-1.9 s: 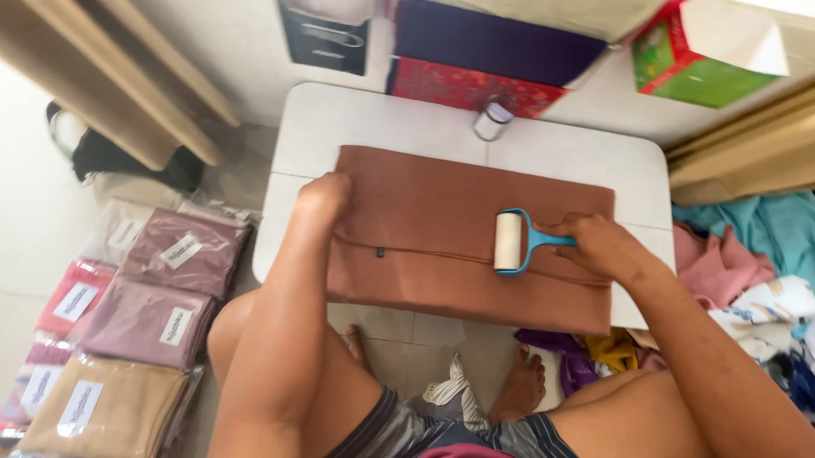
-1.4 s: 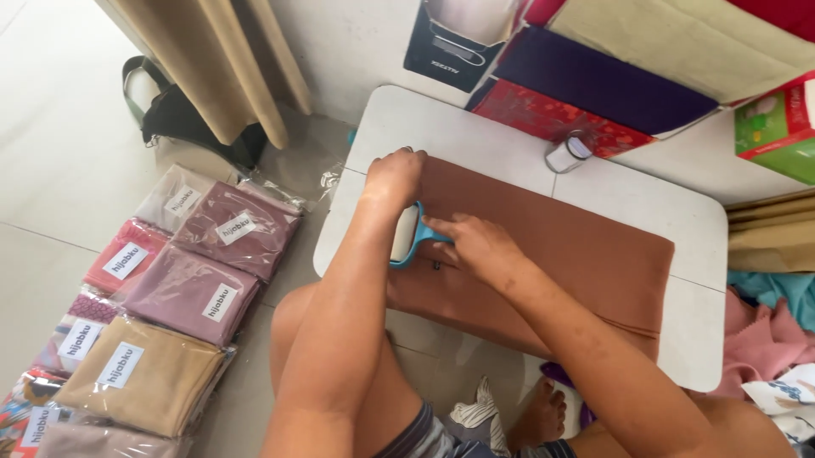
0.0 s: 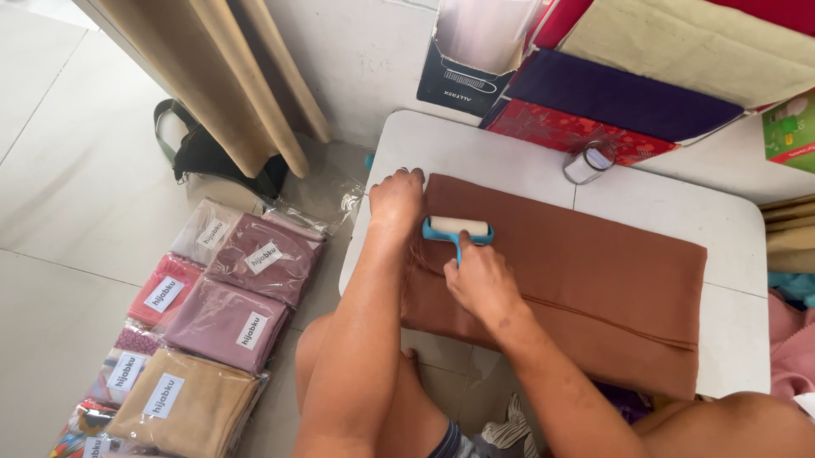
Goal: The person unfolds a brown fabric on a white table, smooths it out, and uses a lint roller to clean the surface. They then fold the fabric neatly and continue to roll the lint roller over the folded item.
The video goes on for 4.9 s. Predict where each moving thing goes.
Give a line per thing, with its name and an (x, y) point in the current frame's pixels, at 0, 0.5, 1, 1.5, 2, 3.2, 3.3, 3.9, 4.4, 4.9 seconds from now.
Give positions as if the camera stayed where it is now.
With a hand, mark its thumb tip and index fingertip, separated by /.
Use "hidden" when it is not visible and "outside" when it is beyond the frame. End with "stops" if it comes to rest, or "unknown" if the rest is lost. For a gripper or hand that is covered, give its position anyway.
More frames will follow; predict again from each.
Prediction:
blue lint roller: (458, 234) (468, 197) (581, 232) (740, 274) (536, 235) (672, 300) (695, 305) (571, 272) (452, 257) (560, 273)
left hand: (419, 190)/(417, 188) (426, 186)/(424, 178) (434, 210)/(438, 199) (436, 211)/(442, 194) (423, 231)/(427, 198) (425, 245)/(435, 200) (423, 245)/(436, 198) (425, 210)/(423, 192) (422, 208)/(423, 194) (434, 241)/(434, 226)
right hand: (456, 257)/(464, 232) (496, 207)/(482, 191) (623, 244)/(602, 233) (789, 298)/(763, 268) (568, 253)/(550, 239) (713, 322)/(696, 301) (739, 331)/(719, 306) (604, 286)/(590, 278) (484, 270)/(461, 257) (598, 297)/(582, 283)

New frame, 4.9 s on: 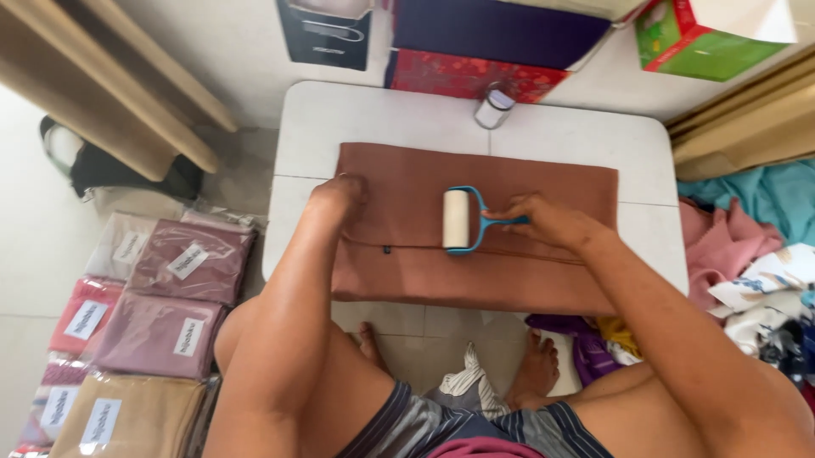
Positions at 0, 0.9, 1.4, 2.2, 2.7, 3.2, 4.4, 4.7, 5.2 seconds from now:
blue lint roller: (469, 219) (609, 217) (611, 232) (515, 209) (607, 245) (539, 230) (344, 184) (379, 178) (392, 177)
left hand: (353, 215)/(351, 201) (381, 216)/(371, 208) (362, 216)/(359, 216) (338, 236)/(341, 204) (336, 232)/(341, 204) (332, 204)/(329, 191) (321, 177)/(316, 173) (318, 173)/(316, 169) (330, 186)/(333, 165)
right hand: (506, 233)/(490, 223) (634, 230)/(634, 228) (639, 235)/(634, 230) (550, 225)/(541, 214) (640, 262)/(625, 245) (570, 241)/(560, 231) (380, 189)/(365, 182) (397, 176)/(383, 171) (428, 189)/(408, 179)

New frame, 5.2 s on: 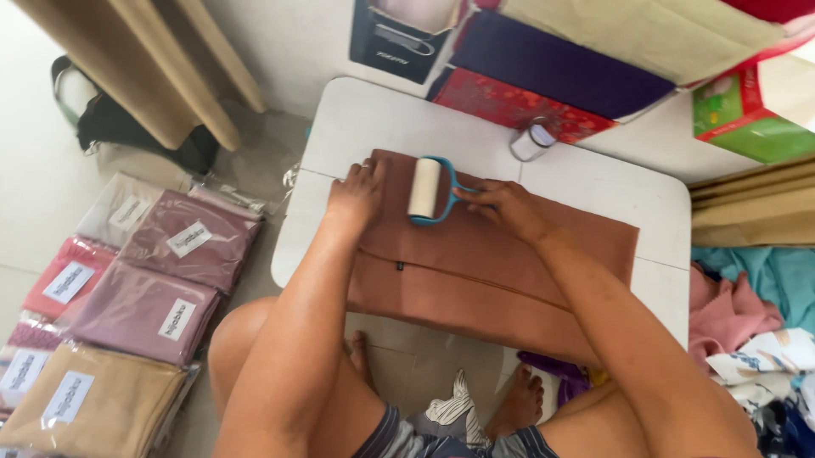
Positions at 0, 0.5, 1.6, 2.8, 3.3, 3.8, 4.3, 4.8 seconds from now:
blue lint roller: (436, 190) (627, 247) outside outside outside outside (559, 263) (628, 276)
brown folded fabric: (490, 257) (490, 257) (490, 257) (520, 243) stops
left hand: (372, 186)/(377, 165) (385, 190)/(389, 177) (396, 201)/(404, 177) (475, 194)/(463, 150) (458, 213)/(444, 165) (445, 220)/(438, 172) (442, 246)/(442, 195) (429, 233)/(434, 185)
right hand: (470, 209)/(453, 195) (663, 264)/(648, 250) (809, 129)/outside (601, 224)/(626, 190) (799, 131)/outside outside (609, 282)/(595, 262) (679, 295)/(661, 271)

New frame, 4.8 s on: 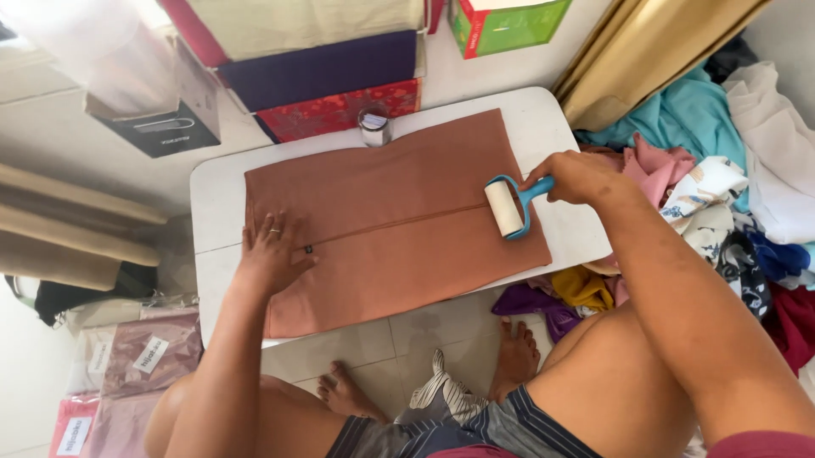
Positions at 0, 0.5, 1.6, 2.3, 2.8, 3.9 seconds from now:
blue lint roller: (513, 204) (495, 209) (492, 231) (405, 258) (347, 271) (312, 285)
left hand: (313, 262)/(298, 219) (276, 275)/(274, 243) (288, 268)/(283, 243) (272, 262)/(271, 248) (261, 260)/(259, 244) (258, 269)/(264, 250)
right hand: (554, 199)/(530, 187) (537, 206)/(515, 194) (531, 229)/(507, 219) (427, 262)/(422, 255) (358, 272)/(346, 268) (326, 289)/(306, 284)

